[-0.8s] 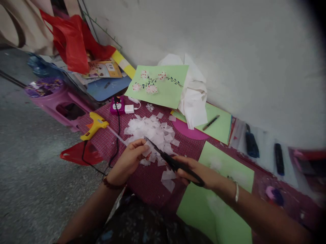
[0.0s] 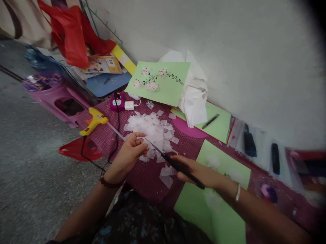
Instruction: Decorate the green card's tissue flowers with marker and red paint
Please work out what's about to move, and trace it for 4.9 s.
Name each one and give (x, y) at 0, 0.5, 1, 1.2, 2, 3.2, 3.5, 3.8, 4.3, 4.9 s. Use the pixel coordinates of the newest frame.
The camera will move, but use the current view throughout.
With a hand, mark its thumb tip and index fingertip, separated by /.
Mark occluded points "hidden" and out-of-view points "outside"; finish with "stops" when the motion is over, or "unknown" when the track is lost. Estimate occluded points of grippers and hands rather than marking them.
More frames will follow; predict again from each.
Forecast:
black scissors: (172, 163) (171, 159) (192, 160) (203, 163) (199, 192) (172, 167) (175, 166) (175, 171) (171, 168) (173, 173)
white tissue strip: (167, 177) (167, 177) (167, 177) (167, 177) (149, 158) (144, 154) (142, 149) (145, 150) (148, 152) (145, 150)
left hand: (150, 145)/(145, 137) (150, 143)/(146, 133) (142, 140)/(143, 135) (158, 162)/(159, 156) (153, 157)/(148, 162) (146, 156)/(144, 157) (146, 151)/(143, 154) (148, 152)/(145, 155) (151, 156)/(148, 157) (146, 150)/(142, 152)
right hand: (172, 177)/(166, 163) (174, 170)/(166, 162) (210, 177)/(187, 170) (222, 183)/(200, 176) (195, 205)/(182, 180) (176, 180)/(167, 173) (183, 182)/(168, 168) (181, 186)/(168, 172) (174, 182)/(166, 173) (176, 196)/(167, 173)

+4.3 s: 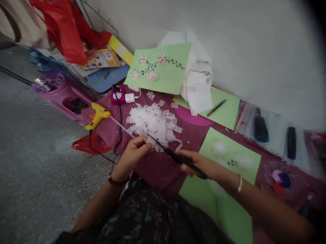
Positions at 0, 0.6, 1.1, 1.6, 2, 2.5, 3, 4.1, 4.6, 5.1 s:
black scissors: (174, 156) (176, 161) (176, 156) (180, 161) (176, 159) (181, 151) (212, 154) (172, 159) (179, 155) (178, 167)
white tissue strip: (150, 142) (147, 140) (150, 141) (144, 137) (149, 142) hidden hidden hidden hidden hidden
white tissue strip: (179, 145) (179, 145) (179, 145) (179, 145) (179, 145) (179, 145) (179, 145) (133, 135) (137, 153) (142, 145)
left hand: (153, 145)/(151, 147) (148, 140)/(145, 142) (152, 143)/(149, 143) (144, 139)/(141, 140) (152, 142)/(149, 144) (144, 132)/(144, 129) (171, 141)/(176, 133) (138, 137)/(141, 128) (144, 141)/(144, 150) (153, 155)/(154, 155)
right hand: (177, 169)/(170, 161) (178, 182)/(171, 162) (176, 167)/(171, 158) (181, 176)/(176, 163) (174, 171)/(171, 160) (195, 163)/(177, 158) (233, 171)/(202, 159) (184, 169)/(168, 169) (192, 168)/(174, 161) (185, 186)/(170, 164)

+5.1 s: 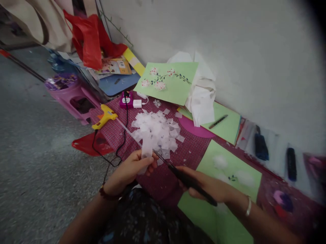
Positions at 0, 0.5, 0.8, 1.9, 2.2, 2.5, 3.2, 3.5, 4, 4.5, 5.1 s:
black scissors: (180, 175) (178, 168) (176, 166) (183, 158) (182, 167) (178, 170) (178, 164) (183, 165) (179, 170) (178, 165) (181, 171)
white tissue strip: (147, 149) (152, 153) (154, 151) (154, 146) (148, 144) (152, 148) (154, 147) (146, 145) (153, 149) (155, 148) (151, 143)
left hand: (157, 160)/(157, 161) (153, 153)/(157, 161) (156, 152)/(160, 160) (153, 148)/(149, 151) (146, 146)/(143, 147) (152, 150)/(149, 152) (155, 149)/(151, 151) (148, 146)/(145, 148) (156, 148)/(151, 152) (155, 147)/(153, 147) (151, 145)/(147, 147)
right hand: (186, 195)/(171, 172) (189, 183)/(172, 171) (186, 179)/(171, 170) (188, 165)/(176, 161) (191, 178)/(178, 175) (184, 183)/(170, 172) (181, 173)/(172, 167) (189, 178)/(174, 164) (177, 184)/(169, 166) (178, 177)/(172, 166) (183, 184)/(173, 170)

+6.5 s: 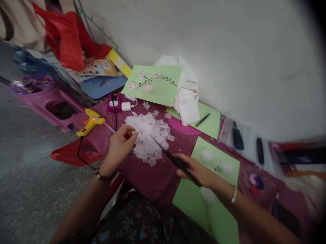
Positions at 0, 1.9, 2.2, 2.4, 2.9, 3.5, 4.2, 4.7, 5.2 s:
black scissors: (176, 161) (273, 239) (232, 165) (225, 133) (218, 124) stops
green card with white tissue flowers: (210, 186) (210, 186) (210, 186) (210, 186) (210, 186) (210, 186) (218, 189) (214, 186) (201, 173)
thin wooden stick: hidden (271, 227) (271, 227) (271, 227) (271, 227) (271, 227) (252, 202) (243, 205) (244, 195)
left hand: (138, 133)/(135, 135) (141, 206)/(127, 212) (135, 197)/(138, 193) (140, 189)/(141, 181) (193, 185)/(188, 185) outside (193, 197)/(189, 186) (210, 187)/(203, 184) (189, 164)/(187, 154)
right hand: (174, 173)/(168, 160) outside/(283, 238) (236, 176)/(236, 162) (224, 142)/(226, 137) (214, 109)/(213, 103) (225, 160)/(219, 150) (255, 216)/(246, 207) (243, 213)/(234, 207) (251, 208)/(241, 201)

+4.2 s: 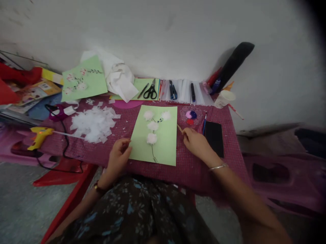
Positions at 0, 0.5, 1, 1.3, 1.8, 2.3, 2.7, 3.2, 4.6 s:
green card with white tissue flowers: (154, 134) (157, 134) (144, 131) (142, 127) (146, 127) stops
magenta checked tablecloth: (126, 130) (126, 130) (126, 130) (126, 130) (126, 130) (119, 130) (120, 128) (121, 123) (127, 121)
left hand: (132, 147)/(130, 142) (140, 134)/(142, 136) (129, 128)/(132, 123) (125, 136)/(126, 129) (129, 160)/(131, 156) (144, 175)/(155, 163) (146, 169)/(158, 165) (129, 141)/(131, 132) (136, 123)/(138, 118)
right hand: (186, 138)/(182, 136) (179, 141)/(173, 140) (186, 135)/(181, 135) (174, 141)/(171, 137) (187, 167)/(186, 163) (235, 173)/(243, 173) (248, 173)/(246, 172) (258, 178)/(253, 177) (186, 138)/(185, 134)

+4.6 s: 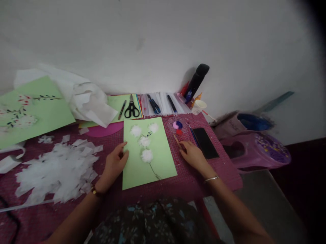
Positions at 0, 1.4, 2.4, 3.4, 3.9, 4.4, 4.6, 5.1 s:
thick black marker: (172, 103) (163, 105) (164, 160) (197, 125) (194, 120) (193, 122) stops
black marker cap: hidden hidden (149, 174) (120, 158) (124, 155) stops
left hand: (128, 151)/(127, 143) (132, 155)/(125, 162) (153, 173)/(148, 172) (132, 153)/(121, 162) (132, 152)/(132, 150) (132, 153)/(132, 150) stops
right hand: (182, 150)/(179, 145) (170, 109)/(168, 112) (160, 170)/(157, 168) (207, 123)/(201, 123) (193, 120)/(194, 119) (193, 121)/(194, 121) stops

